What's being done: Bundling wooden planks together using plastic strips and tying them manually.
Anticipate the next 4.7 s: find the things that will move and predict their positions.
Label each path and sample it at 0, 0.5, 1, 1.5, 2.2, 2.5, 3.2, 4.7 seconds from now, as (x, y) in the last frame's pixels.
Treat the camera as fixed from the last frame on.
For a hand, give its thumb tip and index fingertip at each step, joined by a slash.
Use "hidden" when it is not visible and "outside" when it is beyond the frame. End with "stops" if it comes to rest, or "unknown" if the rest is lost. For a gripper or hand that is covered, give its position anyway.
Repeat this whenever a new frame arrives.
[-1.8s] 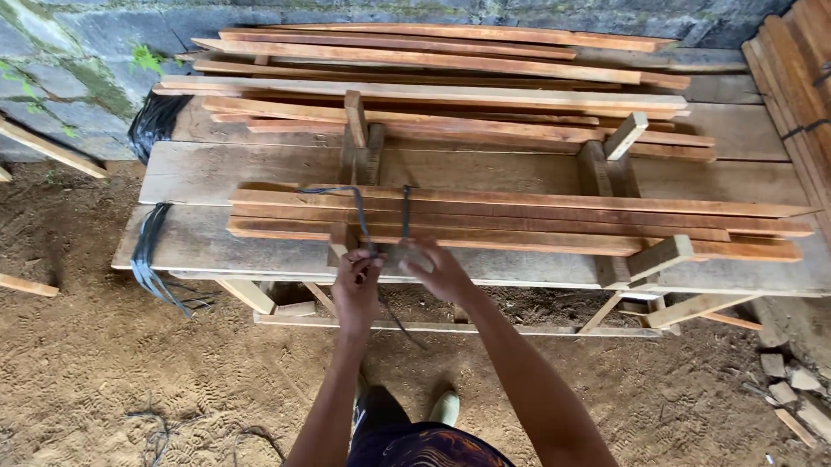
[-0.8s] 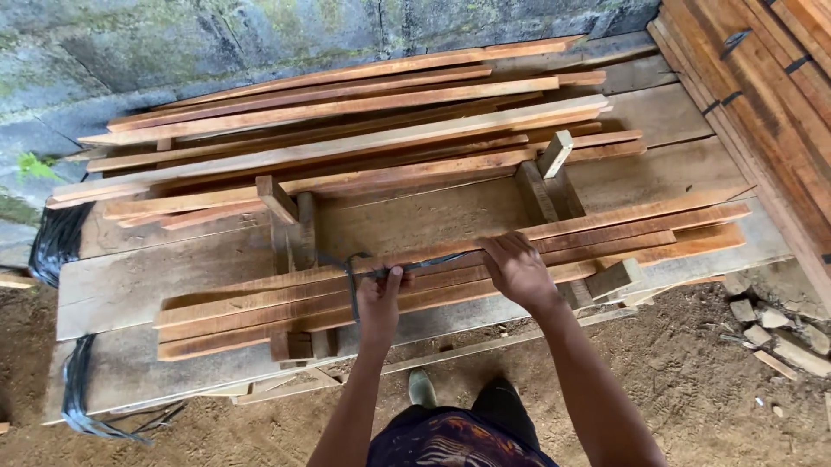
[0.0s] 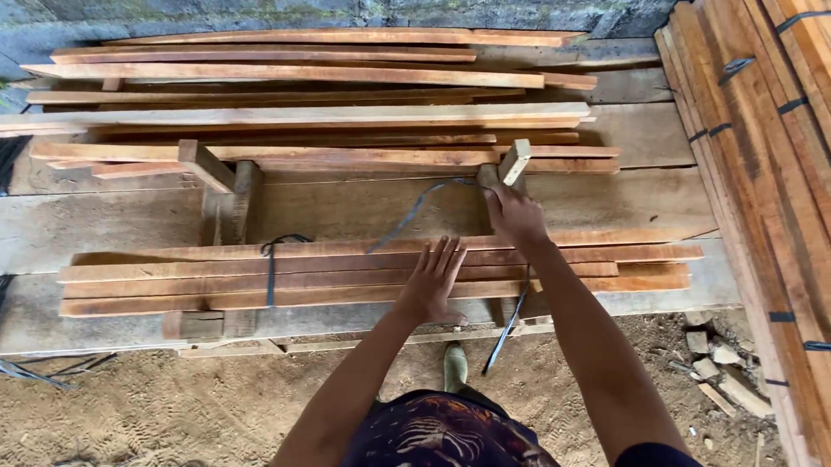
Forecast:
black plastic strip: (500, 201) (468, 214) (466, 228) (468, 224) (489, 247) (507, 264) (494, 282) (491, 225)
left hand: (473, 328)/(464, 246) (458, 304)/(457, 241) (457, 304)/(458, 248) (461, 303)/(450, 299) (464, 305)/(472, 291) (473, 313)/(483, 305) (464, 330)/(481, 312) (492, 224)/(485, 223)
right hand: (485, 195)/(491, 194) (461, 209)/(465, 218) (459, 226)/(460, 232) (459, 227)/(458, 229) (462, 227)/(461, 221) (481, 237)/(479, 238) (508, 255)/(497, 246) (492, 200)/(495, 208)

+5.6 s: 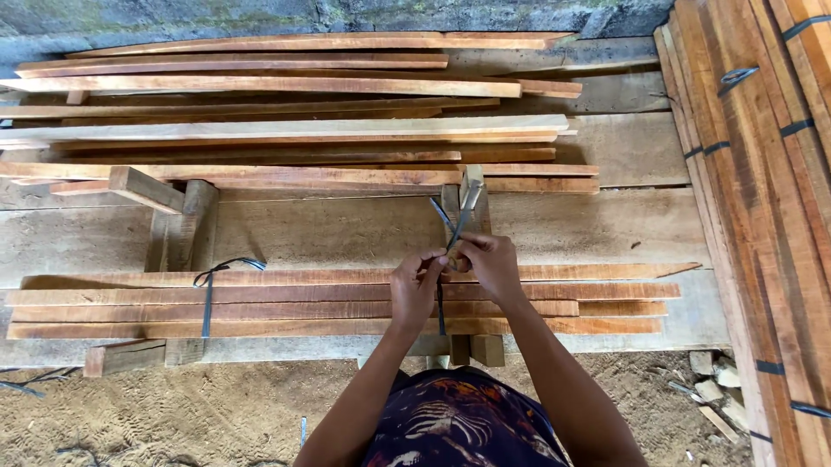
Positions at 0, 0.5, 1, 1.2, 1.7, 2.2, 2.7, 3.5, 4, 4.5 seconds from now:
black plastic strip: (443, 266) (447, 267) (437, 277) (436, 278) (433, 275) (440, 276) (440, 268) (441, 277) (441, 281) (441, 287)
left hand: (439, 255)/(442, 248) (447, 264)/(446, 266) (437, 271)/(445, 285) (433, 261)/(448, 267) (415, 256)/(424, 255) (387, 248)/(400, 248) (412, 241)/(424, 253) (423, 255)/(435, 270) (427, 283)/(440, 281) (422, 272)/(430, 293)
right hand: (460, 245)/(456, 237) (459, 235)/(459, 246) (451, 265)/(446, 261) (448, 259)/(437, 251) (459, 252)/(453, 244) (463, 224)/(470, 212) (444, 194)/(440, 204) (411, 209)/(422, 224) (404, 217)/(415, 230) (406, 230)/(415, 243)

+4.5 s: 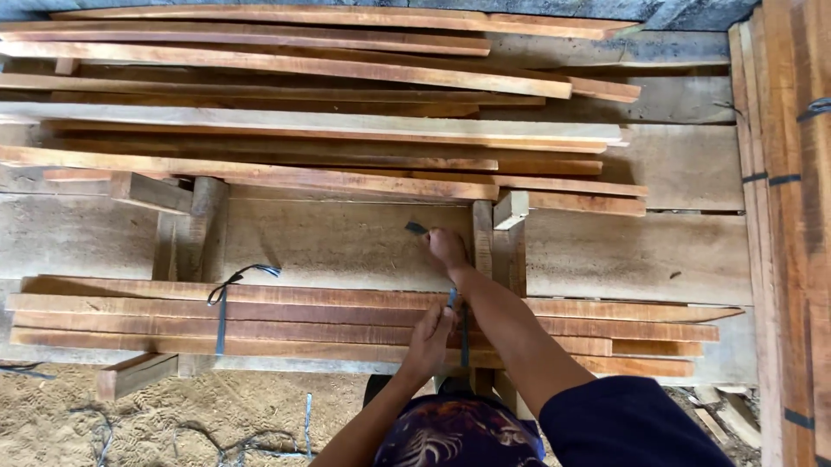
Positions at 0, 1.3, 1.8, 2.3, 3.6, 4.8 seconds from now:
left hand: (446, 305)/(453, 328) (451, 295)/(463, 304) (453, 299)/(466, 312) (449, 287)/(459, 305) (450, 319)/(458, 334) (452, 264)/(457, 279)
right hand: (424, 236)/(433, 249) (488, 231)/(497, 247) (437, 235)/(448, 255) (433, 240)/(441, 250) (431, 250)/(441, 266) (483, 309)/(490, 309)

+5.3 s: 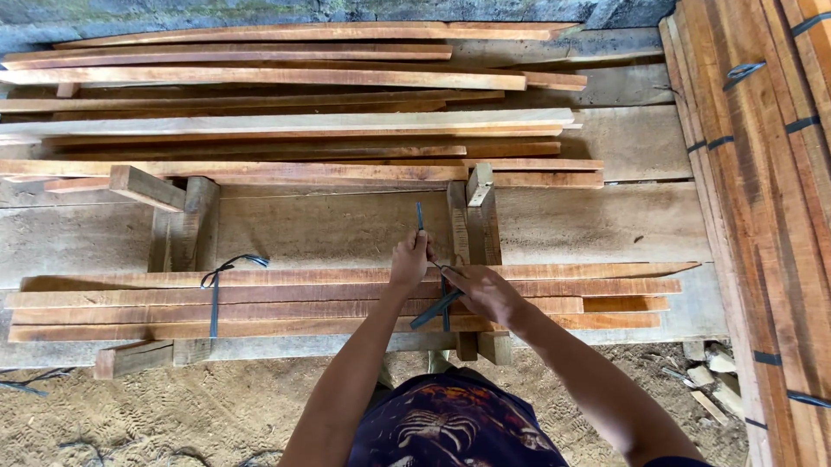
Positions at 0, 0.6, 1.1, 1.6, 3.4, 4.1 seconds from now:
left hand: (421, 233)/(433, 245) (433, 254)/(430, 266) (438, 250)/(443, 264) (447, 265)/(441, 255) (437, 267)/(434, 261) (436, 271)/(440, 266)
right hand: (462, 289)/(447, 275) (459, 290)/(447, 270) (462, 294)/(454, 280) (470, 247)/(464, 252) (456, 271)/(455, 249) (438, 261)/(459, 276)

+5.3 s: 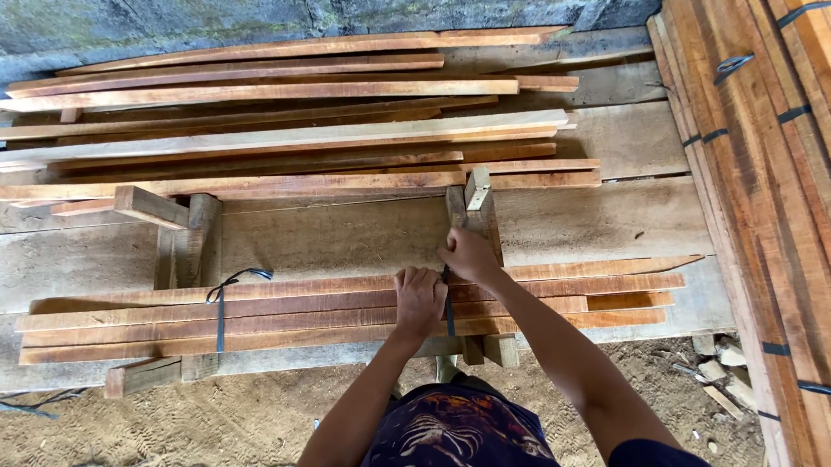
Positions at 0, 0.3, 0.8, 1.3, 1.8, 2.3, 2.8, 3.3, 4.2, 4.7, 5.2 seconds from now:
bundle of wooden planks: (355, 310) (355, 310) (355, 310) (355, 310) (355, 310) (338, 318) (347, 310) (349, 302) (349, 259) stops
black plastic strip: (447, 285) (445, 283) (449, 282) (452, 289) (447, 299) (441, 312) (441, 312) (448, 302) (459, 261) (461, 255) (431, 292)
left hand: (439, 278)/(440, 284) (435, 293)/(435, 303) (450, 295)/(451, 308) (448, 302)/(449, 286) (340, 312)/(341, 281) (268, 332)/(259, 293) (258, 337)/(269, 303) (248, 337)/(276, 289) (275, 280)/(260, 245) (286, 273)/(283, 242) (273, 277)/(274, 247)
right hand: (442, 250)/(452, 251) (447, 235)/(443, 224) (433, 236)/(439, 245) (442, 235)/(444, 238) (430, 254)/(440, 249) (367, 342)/(389, 295) (415, 334)/(382, 300) (424, 325)/(402, 281) (386, 274)/(394, 237) (384, 266)/(378, 234) (409, 275)/(411, 246)

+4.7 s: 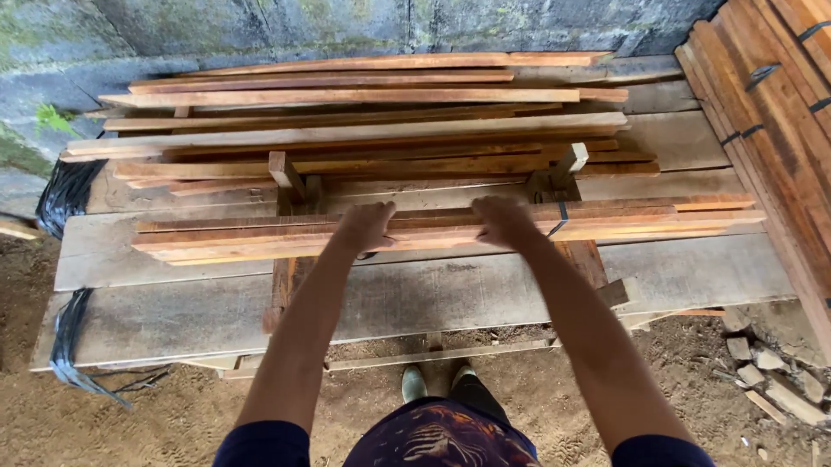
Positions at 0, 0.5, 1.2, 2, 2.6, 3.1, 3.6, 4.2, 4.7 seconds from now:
bundle of wooden planks: (448, 230) (450, 234) (444, 234) (442, 239) (428, 233) (446, 232) (449, 234) stops
black plastic strip: (562, 217) (534, 252) (538, 251) (542, 250) hidden hidden hidden (552, 230) (553, 221)
left hand: (390, 246)/(389, 217) (378, 249)/(380, 221) (383, 252)/(378, 222) (478, 245)/(478, 219) (565, 240)/(567, 207) (575, 237)/(575, 203) (573, 239)/(577, 207) (507, 245)/(516, 211) (376, 260)/(376, 223)
right hand: (481, 237)/(476, 209) (508, 242)/(509, 216) (501, 243)/(511, 217) (534, 243)/(521, 216) (643, 234)/(634, 207) (642, 234)/(631, 209) (646, 232)/(650, 215) (622, 240)/(623, 217) (486, 251)/(485, 216)

